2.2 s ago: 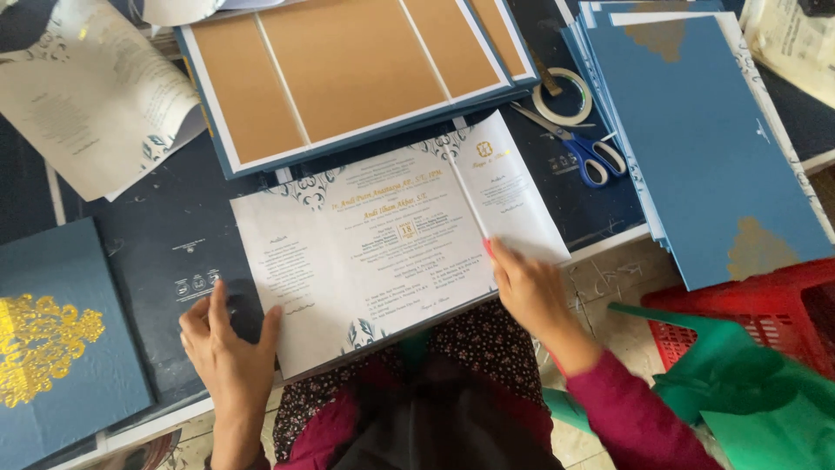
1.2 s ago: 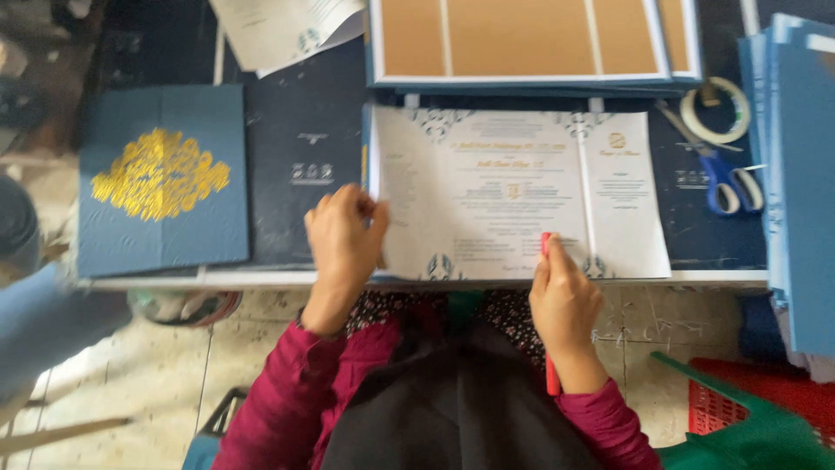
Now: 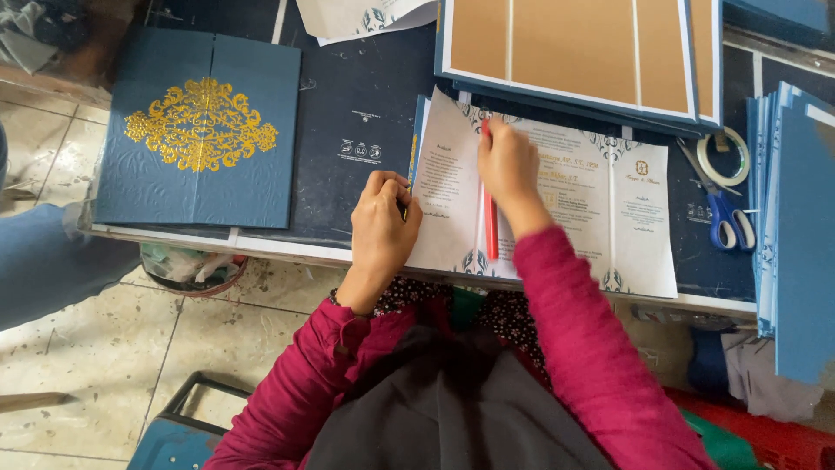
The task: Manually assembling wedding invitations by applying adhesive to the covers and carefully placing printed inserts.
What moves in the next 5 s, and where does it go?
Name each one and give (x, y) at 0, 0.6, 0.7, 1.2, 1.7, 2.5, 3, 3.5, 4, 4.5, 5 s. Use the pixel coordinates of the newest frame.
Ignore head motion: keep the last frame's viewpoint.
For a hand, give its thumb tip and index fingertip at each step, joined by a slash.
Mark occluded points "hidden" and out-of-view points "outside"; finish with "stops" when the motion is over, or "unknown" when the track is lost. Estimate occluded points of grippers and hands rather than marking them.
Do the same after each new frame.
red pen-like creasing tool: (489, 196) (476, 351) (478, 347) (508, 162) (518, 233) (698, 221) (700, 315) (674, 286) (656, 179) (632, 200) (593, 267)
printed invitation insert on blue cover: (543, 198) (548, 204) (548, 200) (543, 210) (543, 207) (507, 218) (519, 217) (524, 215) (518, 222) (532, 219) (542, 210)
left hand: (412, 205)/(404, 210) (412, 207)/(404, 212) (412, 205)/(406, 210) (408, 209)/(401, 212) (404, 203)/(402, 205) (373, 190)/(372, 191) (377, 194)/(382, 194) (371, 197)/(377, 195) (373, 196)/(380, 195) (382, 198)/(383, 192) (387, 200)/(388, 198)
right hand: (483, 139)/(486, 134) (472, 292)/(477, 272) (472, 286)/(478, 265) (495, 134)/(488, 111) (524, 248)/(519, 221) (667, 179)/(664, 163) (664, 299)/(660, 277) (632, 264)/(612, 246) (610, 151)/(600, 138) (581, 183)/(571, 169) (543, 261)/(524, 257)

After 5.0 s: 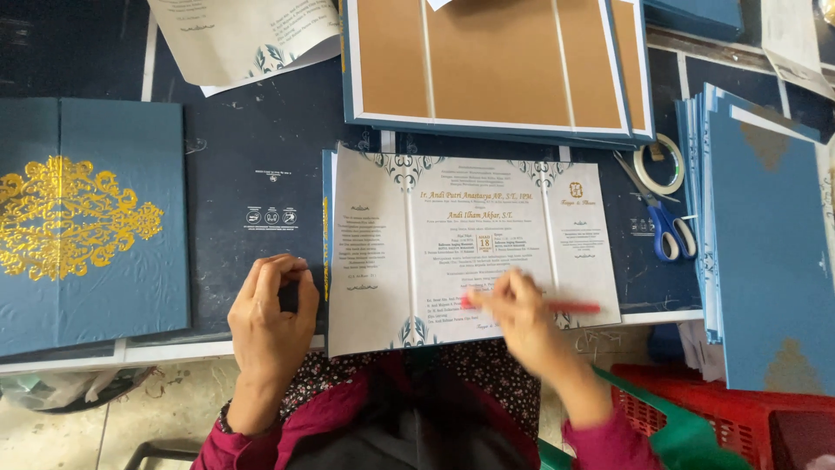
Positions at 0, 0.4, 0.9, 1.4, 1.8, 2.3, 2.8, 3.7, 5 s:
red pen-like creasing tool: (535, 305) (508, 239) (490, 176) (477, 220) (439, 326) (412, 246) (409, 178) (571, 213) hidden
printed invitation insert on blue cover: (478, 248) (478, 252) (476, 247) (475, 247) (471, 248) (466, 250) (474, 252) (467, 254) (474, 265)
left hand: (302, 270)/(301, 270) (300, 272)/(298, 273) (299, 273)/(298, 275) (302, 275)/(300, 273) (305, 276)/(303, 271) (303, 275)/(298, 268) (293, 279)/(291, 269) (321, 279)/(308, 253) (362, 243)/(341, 197)
right hand: (485, 303)/(465, 301) (460, 223)/(468, 226) (436, 160)/(428, 149) (430, 211)/(438, 217) (380, 341)/(367, 343) (336, 242)/(356, 249) (348, 165)/(329, 155) (574, 181)/(565, 160) (351, 368)/(334, 350)

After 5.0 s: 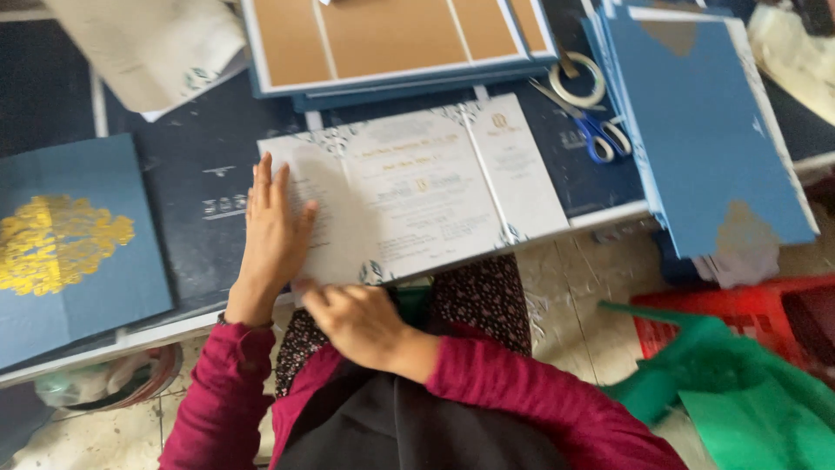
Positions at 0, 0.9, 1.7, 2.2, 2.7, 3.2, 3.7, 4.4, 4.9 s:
red pen-like creasing tool: hidden (550, 287) (589, 220) (411, 184) (612, 224) (671, 249) (732, 276) (600, 223) (533, 132)
printed invitation insert on blue cover: (415, 198) (429, 200) (425, 188) (430, 187) (451, 208) (655, 158) (737, 140) (690, 123) (690, 123)
blue cover with brown inner panels: (389, 33) (389, 33) (389, 33) (389, 33) (389, 33) (361, 22) outside (417, 206) (418, 206)
left hand: (313, 205)/(285, 170) (341, 241)/(296, 203) (333, 239)/(282, 195) (322, 235)/(270, 199) (338, 241)/(290, 188) (350, 89)/(342, 70) (373, 31)/(376, 41) (439, 282)/(430, 248) (462, 268)/(461, 219)
right hand: (325, 308)/(307, 296) (544, 243)/(545, 223) (552, 202)/(537, 184) (358, 165)/(344, 161) (585, 214)/(605, 241) (798, 296)/(786, 291) (726, 245)/(693, 271) (557, 182)/(565, 188) (472, 109)/(477, 103)

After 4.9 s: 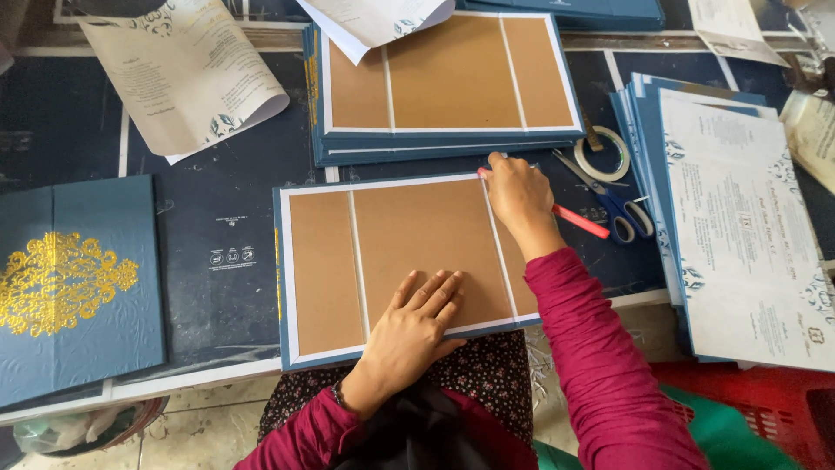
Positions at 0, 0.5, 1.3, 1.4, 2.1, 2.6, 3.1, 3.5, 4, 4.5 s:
red pen-like creasing tool: (548, 205) (592, 305) (521, 368) (468, 369) (428, 217) (422, 224) (502, 352) (438, 327) (398, 398) hidden
blue cover with brown inner panels: (424, 265) (417, 260) (413, 267) (408, 271) (397, 265) (408, 260) (417, 274) stops
printed white invitation insert: (183, 78) (183, 78) (183, 78) (183, 78) (183, 78) (183, 78) (164, 69) (270, 126) (475, 231) (537, 360)
left hand: (462, 345)/(465, 293) (464, 343)/(464, 291) (371, 365)/(364, 284) (374, 363)/(365, 287) (371, 370)/(363, 289) (315, 242)/(324, 229) (238, 72)/(240, 51) (220, 218)/(188, 242) (395, 391)/(399, 393) (393, 297)/(385, 295)
right hand: (488, 175)/(494, 170) (521, 277)/(540, 286) (442, 338)/(459, 342) (386, 354)/(401, 353) (363, 192)/(371, 191) (356, 202)/(363, 199) (471, 306)/(465, 317) (418, 282)/(406, 275) (404, 309)/(415, 314) (514, 256)/(517, 242)

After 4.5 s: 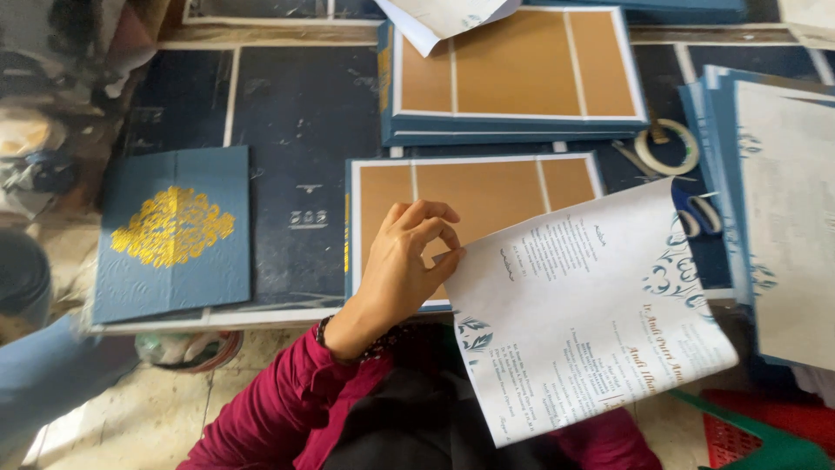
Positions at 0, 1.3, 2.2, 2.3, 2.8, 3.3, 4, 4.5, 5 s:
red pen-like creasing tool: hidden (663, 309) (663, 291) (659, 295) (654, 298) (647, 292) (693, 351) (586, 379) (555, 232)
printed white invitation insert: (594, 313) (483, 231) (478, 231) (480, 230) (486, 235) (480, 233) (489, 239) (479, 240) (478, 241)
left hand: (458, 253)/(452, 250) (343, 305)/(342, 304) (342, 309)/(321, 291) (393, 302)/(372, 273) (616, 229)/(610, 175) (577, 241)/(557, 176) (522, 283)/(495, 219) (554, 312)/(536, 240) (554, 311)/(534, 240)
right hand: (574, 230)/(578, 218) (628, 289)/(642, 283) (622, 288)/(625, 278) (623, 289)/(625, 269) (619, 292)/(622, 268) (615, 291)/(627, 282) (701, 296)/(691, 301) (559, 326)/(563, 302) (540, 187)/(538, 174)

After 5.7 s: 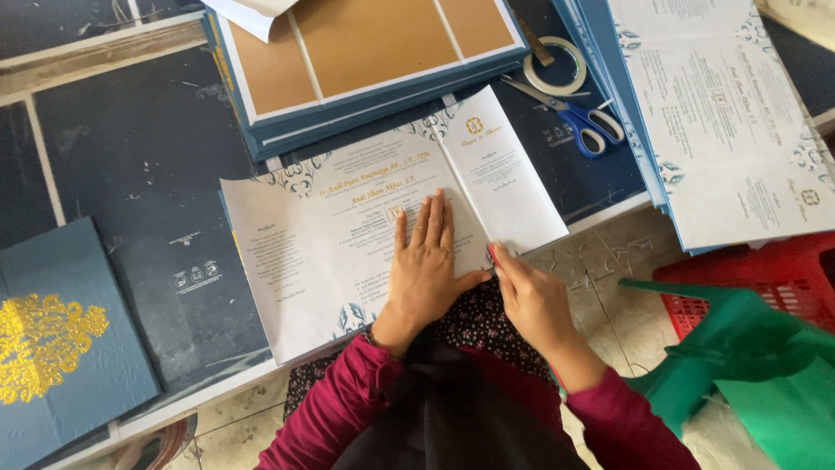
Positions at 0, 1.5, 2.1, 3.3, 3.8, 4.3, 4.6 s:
red pen-like creasing tool: (526, 313) (506, 262) (542, 307) (355, 265) (392, 391) (349, 233) (534, 181)
left hand: (494, 278)/(448, 208) (267, 294)/(256, 306) (280, 278)/(266, 284) (266, 300)/(257, 314) stops
right hand: (498, 270)/(494, 244) (503, 260)/(492, 232) (527, 258)/(525, 238) (320, 222)/(317, 210) (366, 343)/(358, 315) (309, 189)/(296, 165) (519, 134)/(519, 114)

